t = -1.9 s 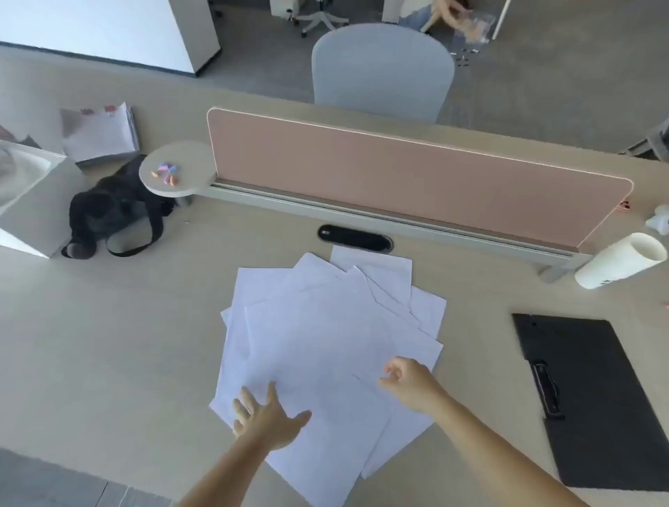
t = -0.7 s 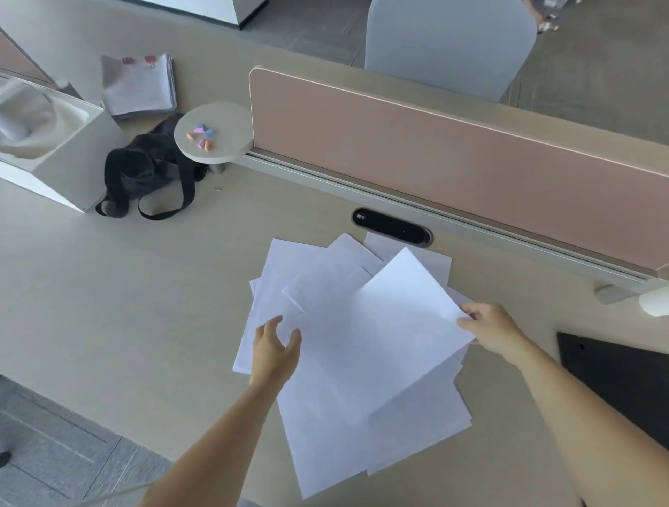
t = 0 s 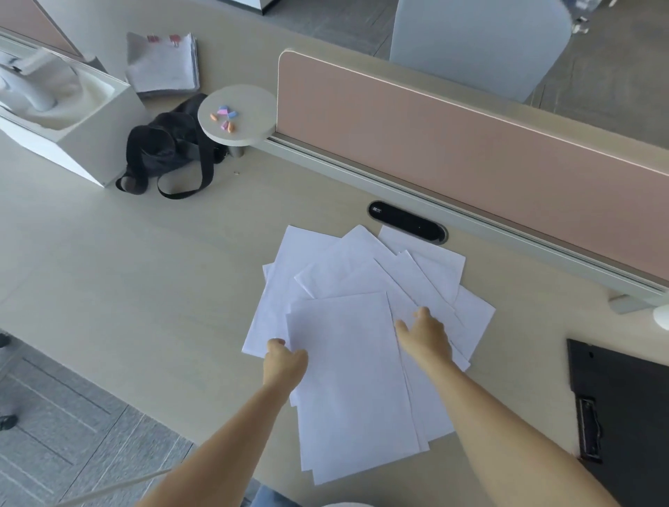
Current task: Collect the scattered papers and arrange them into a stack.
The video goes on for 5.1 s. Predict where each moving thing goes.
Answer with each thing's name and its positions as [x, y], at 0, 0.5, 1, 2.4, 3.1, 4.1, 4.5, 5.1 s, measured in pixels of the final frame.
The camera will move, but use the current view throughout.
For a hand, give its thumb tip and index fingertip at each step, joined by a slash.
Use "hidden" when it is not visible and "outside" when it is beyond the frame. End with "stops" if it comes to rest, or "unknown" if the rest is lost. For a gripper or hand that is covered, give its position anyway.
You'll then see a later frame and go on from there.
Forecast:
white paper sheets: [355, 382] [366, 379] [385, 358] [388, 345] [363, 303] [370, 311] [362, 336] [381, 329]
left hand: [297, 358]/[283, 343] [321, 349]/[328, 347] [333, 360]/[333, 366] [349, 309]/[328, 299] [319, 294]/[318, 297] [334, 313]/[347, 294] [345, 306]/[348, 304] [343, 288]/[355, 290]
right hand: [400, 322]/[418, 318] [403, 353]/[414, 364] [425, 329]/[431, 331] [430, 379]/[428, 372] [440, 324]/[433, 316] [431, 315]/[454, 300] [409, 333]/[414, 328] [429, 330]/[418, 328]

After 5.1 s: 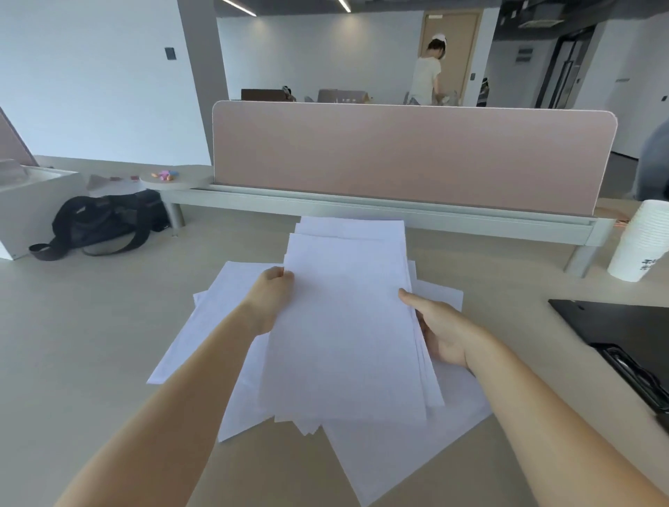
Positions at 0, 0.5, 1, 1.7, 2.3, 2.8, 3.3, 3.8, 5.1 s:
white paper sheets: [345, 329] [368, 332] [365, 340] [363, 344] [364, 336] [373, 348] [377, 340] [346, 334] [323, 332]
left hand: [289, 280]/[304, 282] [279, 285]/[267, 283] [315, 299]/[282, 298] [304, 304]/[292, 300] [298, 284]/[293, 304] [321, 289]/[329, 296] [340, 305]/[348, 294] [307, 298]/[317, 284] [278, 291]/[289, 291]
right hand: [395, 294]/[386, 309] [418, 314]/[416, 311] [413, 316]/[407, 312] [411, 317]/[407, 313] [424, 318]/[416, 312] [415, 314]/[406, 305] [416, 303]/[415, 307] [418, 305]/[407, 310] [497, 311]/[494, 315]

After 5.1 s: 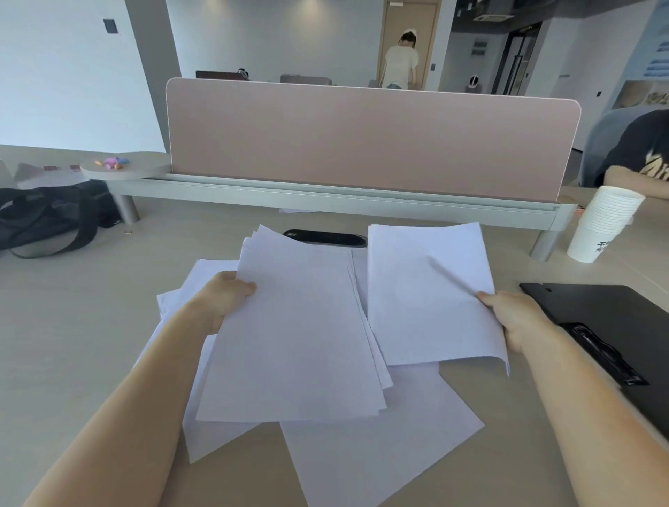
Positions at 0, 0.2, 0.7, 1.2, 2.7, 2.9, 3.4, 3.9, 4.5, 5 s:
white paper sheets: [303, 329] [304, 327] [313, 328] [346, 328] [328, 321] [321, 333] [312, 336] [322, 315] [358, 266] [391, 307]
left hand: [252, 289]/[264, 288] [247, 291]/[261, 288] [253, 290]/[268, 285] [292, 289]/[313, 284] [270, 284]/[262, 298] [285, 288]/[278, 297] [285, 293]/[256, 301] [279, 282]/[257, 283] [302, 240]/[308, 238] [281, 289]/[267, 305]
right hand: [474, 297]/[471, 301] [480, 300]/[478, 301] [474, 292]/[469, 296] [402, 299]/[412, 302] [372, 307]/[371, 306] [362, 304]/[370, 298] [351, 306]/[352, 301] [365, 299]/[358, 280] [409, 252]/[403, 248] [434, 291]/[428, 290]

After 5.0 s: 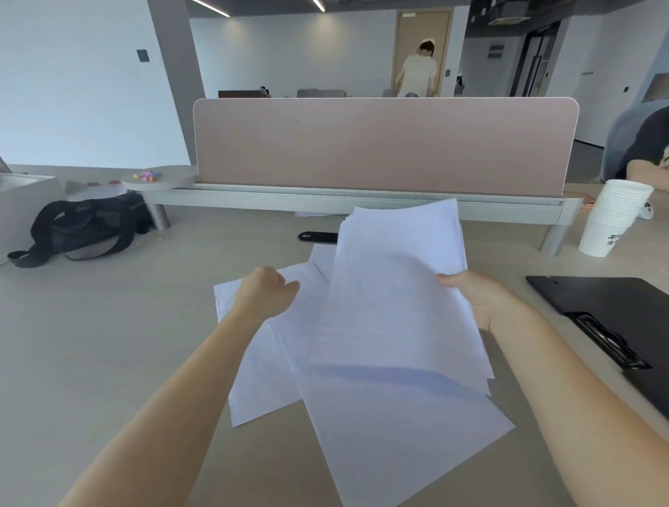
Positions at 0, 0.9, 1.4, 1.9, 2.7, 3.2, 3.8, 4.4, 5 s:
white paper sheets: [397, 298] [374, 339] [340, 344] [343, 321] [329, 326] [332, 325] [335, 322] [321, 334] [335, 330]
left hand: [294, 281]/[282, 295] [296, 295]/[277, 282] [278, 275]/[266, 281] [281, 274]/[275, 280] [287, 287]/[283, 292] [273, 297]/[285, 283] [263, 301]/[279, 287] [260, 306]/[280, 293] [268, 310]/[287, 298]
right hand: [436, 282]/[432, 282] [405, 301]/[407, 300] [362, 298]/[371, 295] [375, 277]/[378, 273] [368, 287]/[362, 270] [412, 280]/[418, 281] [445, 294]/[428, 279] [510, 306]/[504, 297] [525, 314]/[517, 304]

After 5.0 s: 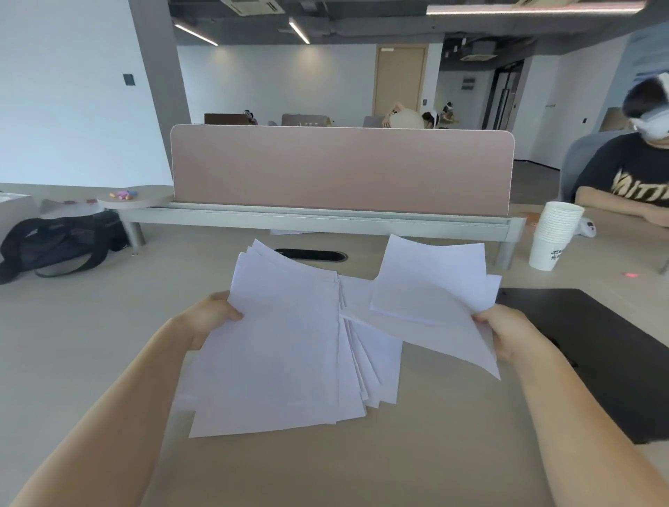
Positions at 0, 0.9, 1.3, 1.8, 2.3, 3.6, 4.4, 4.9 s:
white paper sheets: [298, 340] [308, 345] [310, 350] [307, 335] [310, 345] [299, 350] [296, 344] [307, 350]
left hand: [234, 322]/[253, 310] [282, 328]/[281, 314] [272, 302]/[278, 307] [264, 314]/[268, 301] [264, 300]/[265, 304] [248, 327]/[257, 312] [250, 325]/[258, 309] [267, 315]/[273, 315]
right hand: [471, 322]/[464, 313] [369, 293]/[364, 281] [362, 308]/[374, 313] [360, 304]/[369, 313] [379, 315]/[382, 316] [381, 310]/[382, 305] [363, 190]/[358, 183] [347, 307]/[351, 299]

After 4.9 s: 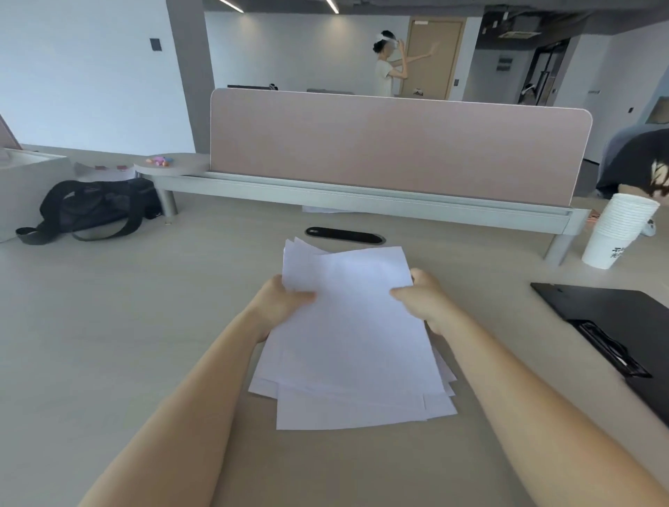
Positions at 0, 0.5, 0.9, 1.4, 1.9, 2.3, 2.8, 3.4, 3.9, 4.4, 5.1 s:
white paper sheets: [350, 335] [368, 257] [397, 199] [400, 204] [406, 204] [403, 205] [402, 205] [411, 204] [408, 206] [402, 214] [406, 217]
left hand: [311, 295]/[316, 296] [322, 247]/[314, 224] [344, 204]/[333, 179] [350, 206]/[337, 198] [351, 247]/[344, 244] [361, 250]/[340, 233] [355, 256]/[354, 248] [362, 268]/[365, 278] [364, 262]/[355, 259] [352, 252]/[355, 256] [372, 177]/[371, 173]
right hand: [394, 292]/[396, 285] [416, 240]/[411, 241] [448, 201]/[441, 201] [454, 197]/[444, 201] [423, 264]/[426, 264] [428, 254]/[430, 250] [422, 257]/[420, 259] [431, 263]/[429, 262] [431, 261]/[431, 258] [428, 255]/[429, 258] [452, 181]/[454, 176]

